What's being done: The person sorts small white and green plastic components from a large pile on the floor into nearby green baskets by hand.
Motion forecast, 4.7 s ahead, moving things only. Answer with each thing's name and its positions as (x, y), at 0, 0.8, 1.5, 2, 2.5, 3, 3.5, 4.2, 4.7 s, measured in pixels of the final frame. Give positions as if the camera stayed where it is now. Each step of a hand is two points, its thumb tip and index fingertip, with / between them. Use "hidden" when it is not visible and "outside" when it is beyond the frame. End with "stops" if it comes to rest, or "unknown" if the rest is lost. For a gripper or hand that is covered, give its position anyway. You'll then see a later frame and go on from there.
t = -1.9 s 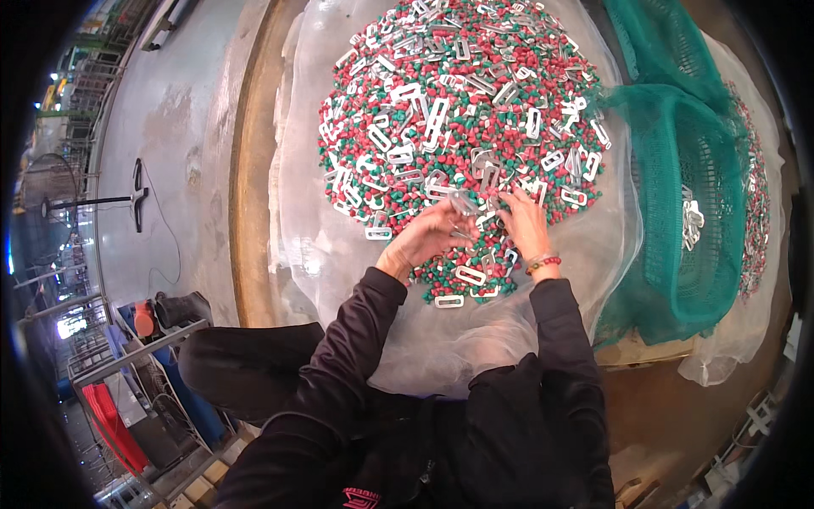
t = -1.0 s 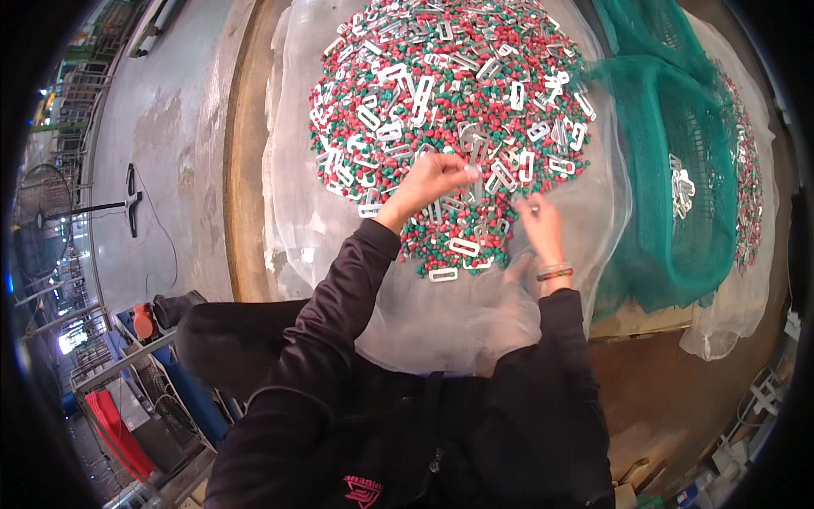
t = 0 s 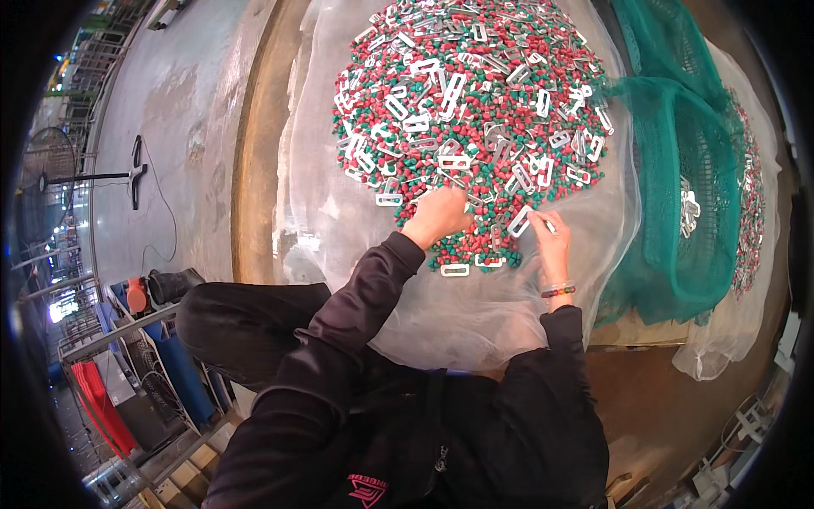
left hand: (467, 213)/(458, 208) (491, 218)/(498, 212) (493, 227)/(500, 211) (413, 231)/(392, 222) (450, 194)/(457, 188) (461, 215)/(445, 209) (461, 196)/(455, 188) (482, 219)/(483, 210) (416, 191)/(405, 198)
right hand: (530, 216)/(532, 217) (739, 241)/(724, 208) (568, 246)/(583, 234) (498, 263)/(495, 240) (517, 235)/(524, 219) (475, 216)/(475, 206) (477, 213)/(481, 209) (524, 214)/(498, 207) (521, 224)/(512, 215)

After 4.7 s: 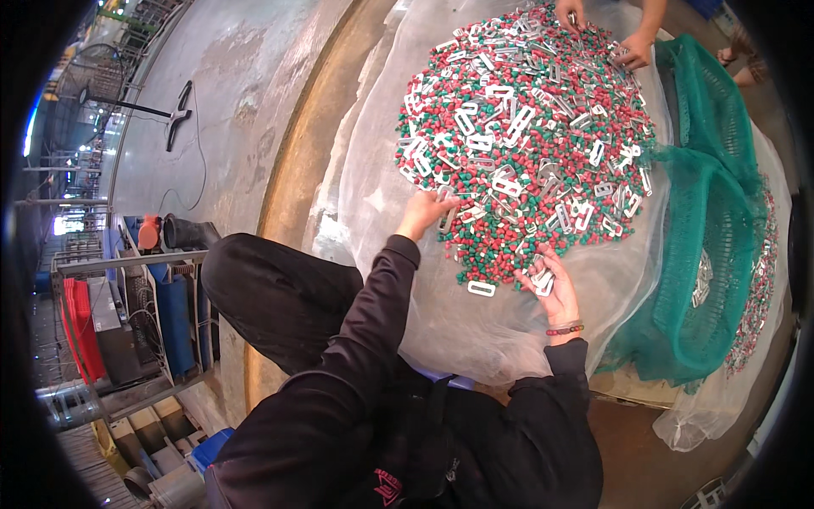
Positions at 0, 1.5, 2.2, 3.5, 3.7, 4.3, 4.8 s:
bunch of white buckles: (542, 280) (540, 280) (549, 275) (561, 262) (642, 263) (727, 264) (727, 264)
left hand: (461, 203)/(447, 208) (485, 210)/(484, 215) (548, 234)/(532, 235) (567, 271)/(579, 242) (582, 257)/(601, 232) (540, 217)/(550, 205) (538, 214)/(552, 206)
right hand: (549, 257)/(542, 248) (548, 261)/(539, 256) (556, 250)/(549, 239) (572, 256)/(562, 235) (665, 257)/(655, 245) (678, 298)/(681, 301) (702, 289)/(703, 280)

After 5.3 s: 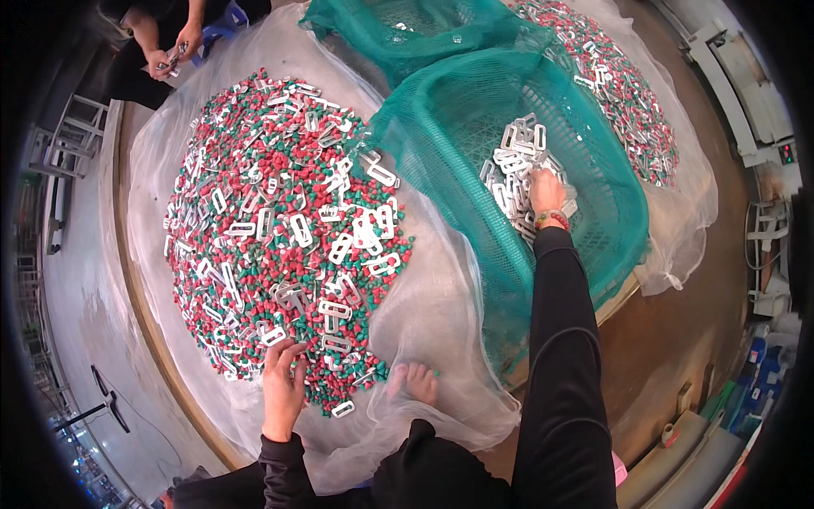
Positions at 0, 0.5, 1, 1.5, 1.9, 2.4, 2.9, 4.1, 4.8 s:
bunch of white buckles: hidden hidden hidden hidden hidden (316, 375) (326, 363) (374, 328) (329, 356)
left hand: (302, 363)/(302, 348) (299, 376)/(295, 364) (359, 408)/(346, 401) (327, 374)/(324, 363) (326, 374)/(325, 376) (313, 374)/(320, 371) (313, 365)/(311, 346) (327, 372)/(324, 371) (315, 366)/(328, 363)
right hand: (532, 178)/(533, 173) (537, 171)/(542, 173) (392, 279)/(385, 261) (373, 375)/(366, 371) (364, 359)/(370, 355) (325, 344)/(330, 341) (331, 368)/(327, 362) (361, 337)/(363, 324) (324, 359)/(324, 346)

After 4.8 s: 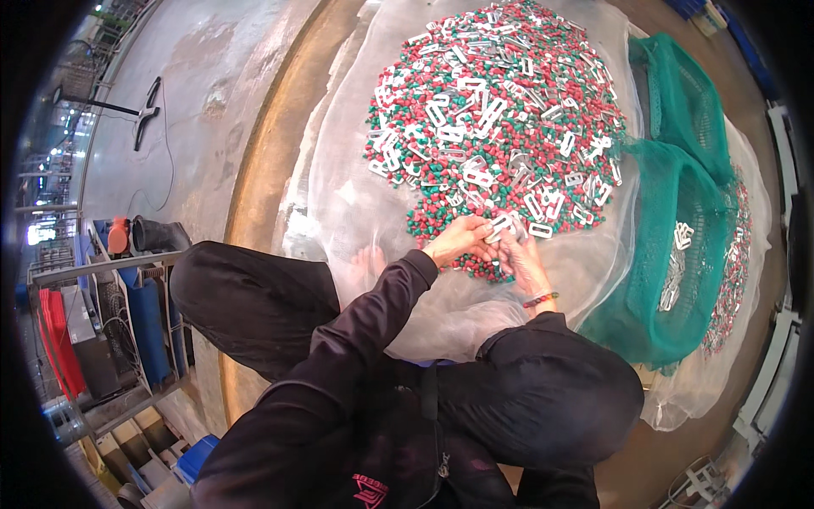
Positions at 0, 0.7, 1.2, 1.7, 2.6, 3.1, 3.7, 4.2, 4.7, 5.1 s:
white slotted buckle: (478, 177) (478, 177) (478, 177) (478, 177) (478, 177) (471, 178) (440, 210) hidden hidden hidden
bunch of white buckles: (507, 229) (519, 247) (555, 250) (587, 265) (556, 249) (513, 237) (519, 237) (497, 233) (542, 259) (518, 257)
left hand: (491, 226)/(495, 234) (505, 233)/(494, 240) (493, 234)/(497, 224) (498, 222)/(500, 218) (496, 211)/(487, 211) (468, 195)/(466, 184) (455, 193)/(460, 194) (460, 220)/(452, 207) (460, 223)/(446, 209) (470, 222)/(466, 222)
right hand: (509, 227)/(505, 220) (531, 223)/(515, 224) (560, 236)/(565, 234) (594, 247)/(588, 246) (550, 236)/(548, 241) (495, 238)/(499, 233) (508, 228)/(505, 238) (499, 242)/(506, 229) (543, 245)/(540, 227) (511, 243)/(511, 235)

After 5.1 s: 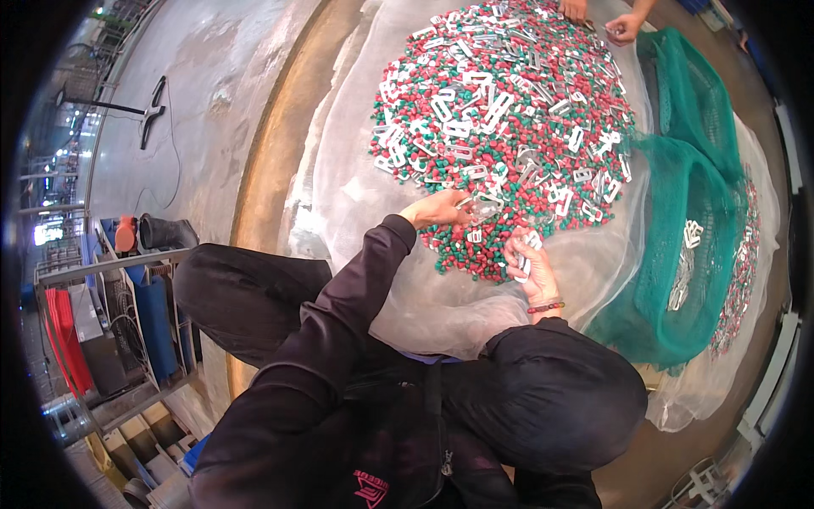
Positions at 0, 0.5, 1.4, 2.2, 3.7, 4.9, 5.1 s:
bunch of white buckles: (525, 255) (562, 249) (555, 240) (621, 292) hidden hidden hidden
white slotted buckle: hidden hidden hidden (607, 268) (555, 259) stops
left hand: (476, 219)/(472, 220) (513, 233)/(512, 219) (535, 243)/(527, 237) (525, 219)/(526, 223) (545, 250)/(541, 244) (535, 263)/(533, 257) (536, 265)/(536, 257)
right hand: (518, 241)/(518, 232) (551, 237)/(553, 234) (544, 231)/(542, 231) (612, 279)/(617, 273) (560, 258)/(560, 258) (554, 260)/(553, 255) (554, 259)/(553, 257)

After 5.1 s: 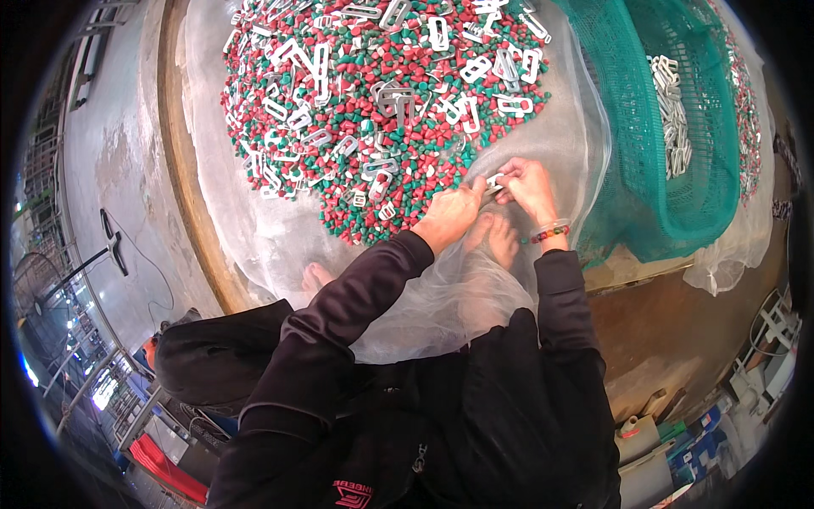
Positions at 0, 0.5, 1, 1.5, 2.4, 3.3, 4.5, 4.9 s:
white slotted buckle: (493, 185) (493, 184) (510, 165) (467, 202) (491, 217) (463, 194) (474, 212) (575, 188)
left hand: (478, 200)/(474, 191) (494, 212)/(489, 197) (362, 188)/(366, 174) (451, 200)/(444, 195) (385, 190)/(368, 188) (460, 201)/(448, 186) (429, 191)/(431, 165) (357, 153)/(353, 135)
right hand: (501, 178)/(499, 175) (505, 179)/(504, 179) (528, 158)/(524, 152) (483, 201)/(495, 196) (489, 190)/(490, 193) (468, 181)/(458, 175) (509, 165)/(461, 156) (602, 152)/(586, 149)

